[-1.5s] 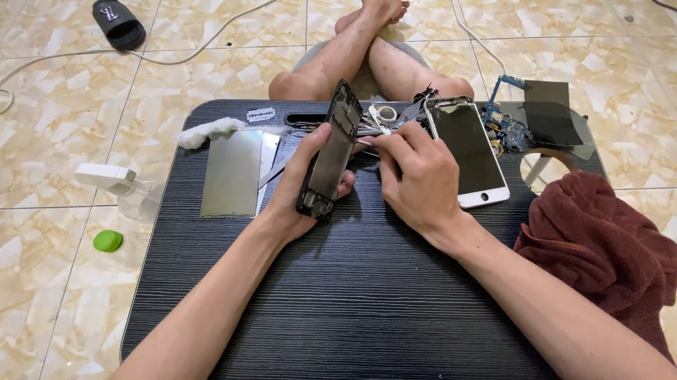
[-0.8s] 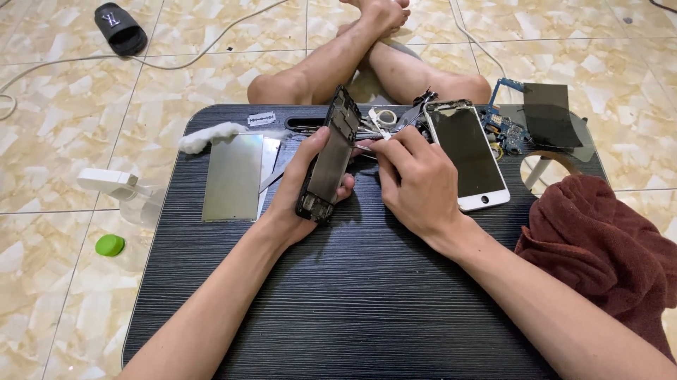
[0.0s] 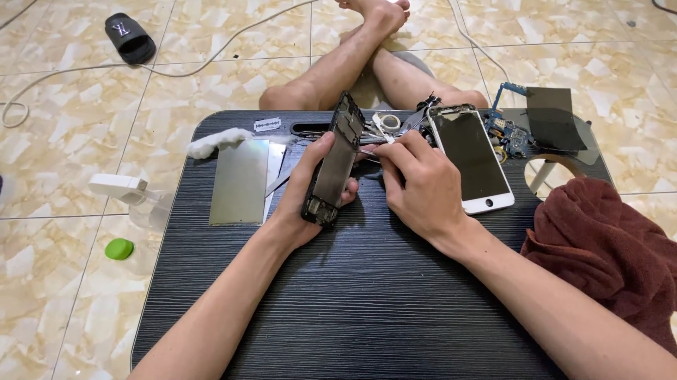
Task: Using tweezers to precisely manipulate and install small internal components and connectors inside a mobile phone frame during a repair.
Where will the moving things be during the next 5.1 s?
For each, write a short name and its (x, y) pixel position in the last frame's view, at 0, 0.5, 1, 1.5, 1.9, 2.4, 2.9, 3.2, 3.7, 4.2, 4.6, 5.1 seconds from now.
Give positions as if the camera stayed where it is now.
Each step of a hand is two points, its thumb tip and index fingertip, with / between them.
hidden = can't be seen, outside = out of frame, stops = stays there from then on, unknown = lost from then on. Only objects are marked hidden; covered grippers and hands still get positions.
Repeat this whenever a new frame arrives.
metal tweezers: (371, 154) (368, 155) (363, 159) (364, 161) (369, 155) (368, 160) (366, 159) (366, 160) (365, 159) (362, 162) (362, 167) (363, 162)
left hand: (324, 130)/(360, 137) (320, 131)/(360, 140) (318, 132)/(361, 139) (312, 128)/(357, 136) (316, 129)/(362, 136) (315, 129)/(356, 135) (311, 127)/(353, 131) (310, 127)/(351, 132) (316, 136)/(349, 130) stops
right hand: (381, 154)/(373, 154) (379, 155)/(369, 156) (378, 156)/(368, 159) (377, 158)/(366, 159) (381, 151)/(372, 155) (378, 156)/(367, 159) (376, 157)/(367, 159) (376, 157)/(366, 158) (377, 157)/(367, 158) (374, 160)/(364, 161) (373, 163)/(364, 165) (376, 158)/(364, 160)

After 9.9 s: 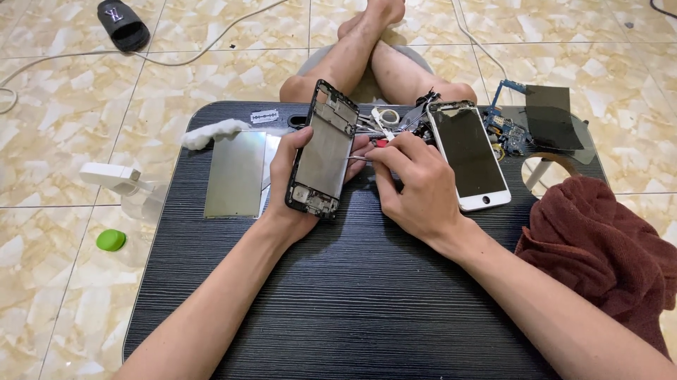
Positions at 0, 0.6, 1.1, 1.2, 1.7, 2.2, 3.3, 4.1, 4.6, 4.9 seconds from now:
metal tweezers: (364, 158) (368, 153) (366, 151) (367, 149) (366, 154) (368, 152) (364, 154) (358, 165) (353, 174) (349, 182)
left hand: (299, 123)/(352, 126) (294, 123)/(346, 125) (309, 127)/(354, 132) (311, 127)/(356, 134) (314, 129)/(356, 135) (314, 128)/(356, 134) (312, 126)/(352, 132) (311, 123)/(352, 131) (305, 122)/(350, 128) (304, 124)/(346, 128)
right hand: (375, 156)/(365, 159) (381, 153)/(371, 155) (378, 153)/(365, 150) (380, 151)/(369, 147) (379, 154)/(368, 152) (379, 152)/(370, 151) (377, 155)/(365, 156) (370, 165)/(362, 168) (366, 171)/(358, 176) (361, 179)/(354, 185)

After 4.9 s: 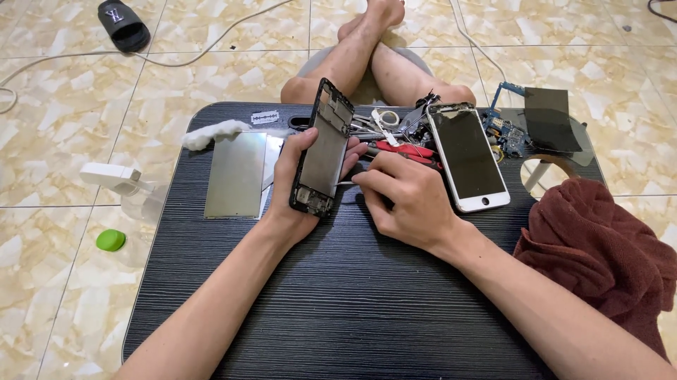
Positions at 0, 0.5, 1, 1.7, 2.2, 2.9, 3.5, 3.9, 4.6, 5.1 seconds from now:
metal tweezers: (351, 183) (362, 160) (352, 185) (353, 177) (353, 185) (358, 172) (370, 153) (372, 151) stops
right hand: (363, 179)/(357, 186) (375, 158)/(366, 158) (365, 184)/(358, 187) (365, 174)/(357, 178) (364, 183)/(360, 188) (368, 171)/(362, 171) (382, 153)/(373, 151) (382, 152)/(373, 151) (385, 149)/(376, 147) (383, 150)/(375, 146)

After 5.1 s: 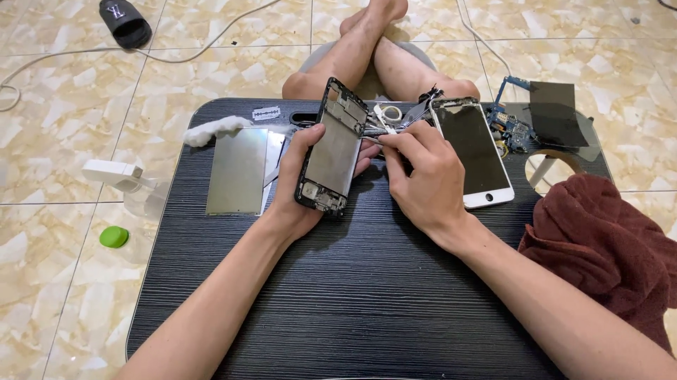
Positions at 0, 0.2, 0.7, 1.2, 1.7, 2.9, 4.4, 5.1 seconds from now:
black phone frame with metal plate: (332, 147) (334, 145) (337, 144) (336, 145) (337, 147) (338, 147) (338, 136) (336, 126)
left hand: (313, 116)/(360, 125) (315, 115)/(361, 125) (323, 117)/(363, 126) (325, 122)/(358, 130) (329, 129)/(354, 134) (333, 127)/(353, 133) (310, 122)/(336, 119) (309, 132)/(314, 124)

